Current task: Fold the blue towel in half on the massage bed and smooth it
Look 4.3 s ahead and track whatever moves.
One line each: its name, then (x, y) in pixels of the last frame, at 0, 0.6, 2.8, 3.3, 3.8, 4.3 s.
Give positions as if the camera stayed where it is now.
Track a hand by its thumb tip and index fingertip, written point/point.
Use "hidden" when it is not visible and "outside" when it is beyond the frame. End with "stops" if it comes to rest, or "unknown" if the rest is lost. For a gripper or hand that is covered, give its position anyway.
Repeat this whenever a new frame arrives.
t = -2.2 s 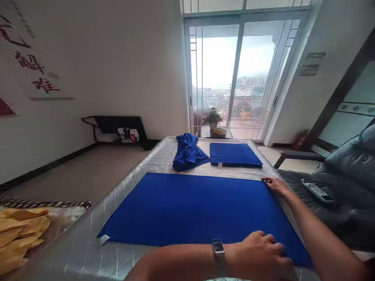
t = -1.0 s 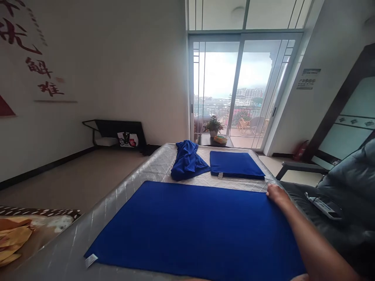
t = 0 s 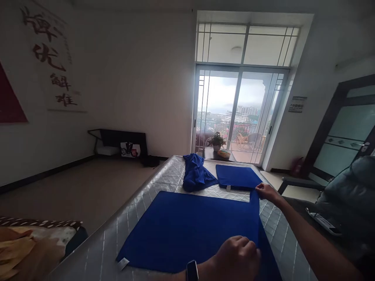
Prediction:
blue towel with white tag: (202, 230) (177, 238) (204, 206) (215, 190) (219, 194) (255, 193)
left hand: (257, 256)/(252, 261) (124, 249)/(125, 247) (173, 158)/(170, 155) (184, 153)/(184, 152) (195, 160)/(190, 158) (257, 187)/(262, 186)
right hand: (254, 189)/(255, 190) (169, 179)/(167, 178) (264, 160)/(263, 156) (273, 160)/(272, 157) (279, 157)/(278, 156) (278, 158)/(282, 155)

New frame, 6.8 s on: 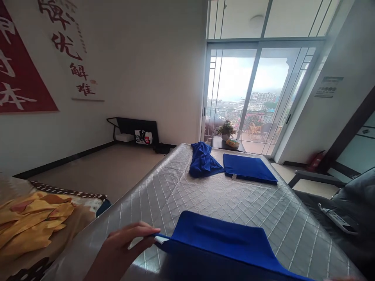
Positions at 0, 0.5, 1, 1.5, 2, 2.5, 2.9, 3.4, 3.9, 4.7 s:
blue towel with white tag: (221, 248) (233, 224) (231, 193) (226, 214) (224, 216) (223, 216) (225, 219) stops
left hand: (157, 236)/(159, 231) (192, 158)/(189, 158) (187, 200)/(190, 198) (184, 228)/(185, 231) (181, 232)/(183, 236) (182, 233)/(182, 235) (178, 235)/(182, 237) (180, 232)/(184, 233) (244, 235)/(238, 212) (196, 229)/(191, 207)

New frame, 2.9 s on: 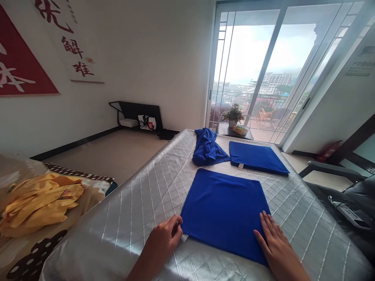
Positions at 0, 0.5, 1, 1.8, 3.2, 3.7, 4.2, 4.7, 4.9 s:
left hand: (179, 225)/(183, 226) (181, 222)/(186, 222) (250, 230)/(245, 205) (199, 219)/(194, 197) (206, 197)/(199, 182) (206, 198)/(198, 183) (264, 200)/(255, 184) (224, 180)/(215, 172) (212, 177)/(203, 169)
right hand: (255, 232)/(257, 213) (255, 232)/(259, 214) (255, 233)/(258, 215) (253, 205)/(256, 193) (252, 197)/(254, 188) (249, 188)/(253, 181) (252, 191)/(252, 182) (250, 188)/(253, 181) (250, 188)/(253, 181)

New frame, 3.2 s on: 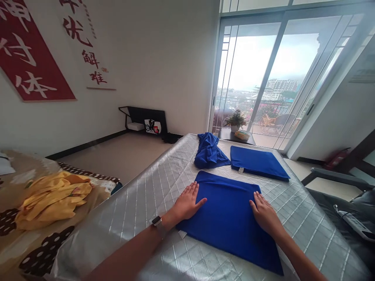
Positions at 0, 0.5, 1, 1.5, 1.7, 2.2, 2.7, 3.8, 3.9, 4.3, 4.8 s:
left hand: (206, 199)/(200, 184) (206, 199)/(198, 185) (261, 203)/(253, 188) (223, 183)/(216, 175) (212, 180)/(204, 172) (212, 180)/(203, 172) (252, 190)/(244, 181) (214, 179)/(206, 171) (213, 179)/(206, 171) (219, 176)/(208, 170) (259, 195)/(252, 186)
right hand: (251, 201)/(253, 192) (249, 192)/(253, 185) (251, 196)/(251, 186) (250, 192)/(253, 185) (249, 192)/(253, 185) (251, 193)/(255, 186) (251, 194)/(254, 186) (251, 194)/(253, 185) (251, 194)/(254, 186) (250, 193)/(255, 186) (253, 198)/(253, 188)

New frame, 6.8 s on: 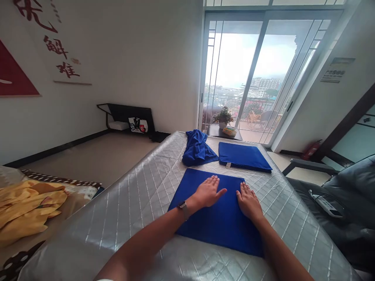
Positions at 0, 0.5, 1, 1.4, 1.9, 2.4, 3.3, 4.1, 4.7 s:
left hand: (226, 190)/(220, 179) (233, 194)/(226, 183) (198, 184)/(191, 175) (199, 184)/(192, 175) (224, 205)/(220, 190) (234, 207)/(230, 191) unknown
right hand: (238, 192)/(241, 185) (238, 193)/(240, 184) (239, 193)/(242, 185) (241, 202)/(243, 191) (240, 206)/(243, 194) (240, 206)/(242, 195) (245, 236)/(248, 218) (249, 236)/(247, 217) (245, 233)/(247, 216)

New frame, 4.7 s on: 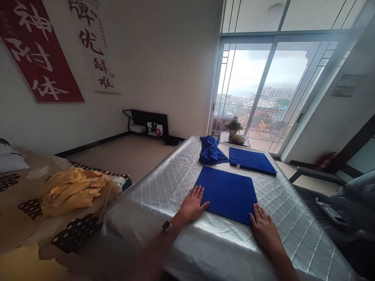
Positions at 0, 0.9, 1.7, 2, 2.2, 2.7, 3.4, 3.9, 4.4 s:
left hand: (210, 203)/(205, 189) (209, 207)/(203, 190) (221, 211)/(218, 193) (262, 222)/(259, 204) (233, 213)/(232, 196) (206, 205)/(201, 189) (246, 208)/(243, 194) (222, 199)/(221, 186) (206, 195)/(203, 182)
right hand: (251, 218)/(253, 207) (251, 220)/(254, 210) (249, 221)/(252, 210) (252, 223)/(251, 212) (251, 221)/(253, 210) (251, 222)/(253, 213) (247, 209)/(247, 201) (248, 209)/(249, 201) (249, 203)/(250, 195)

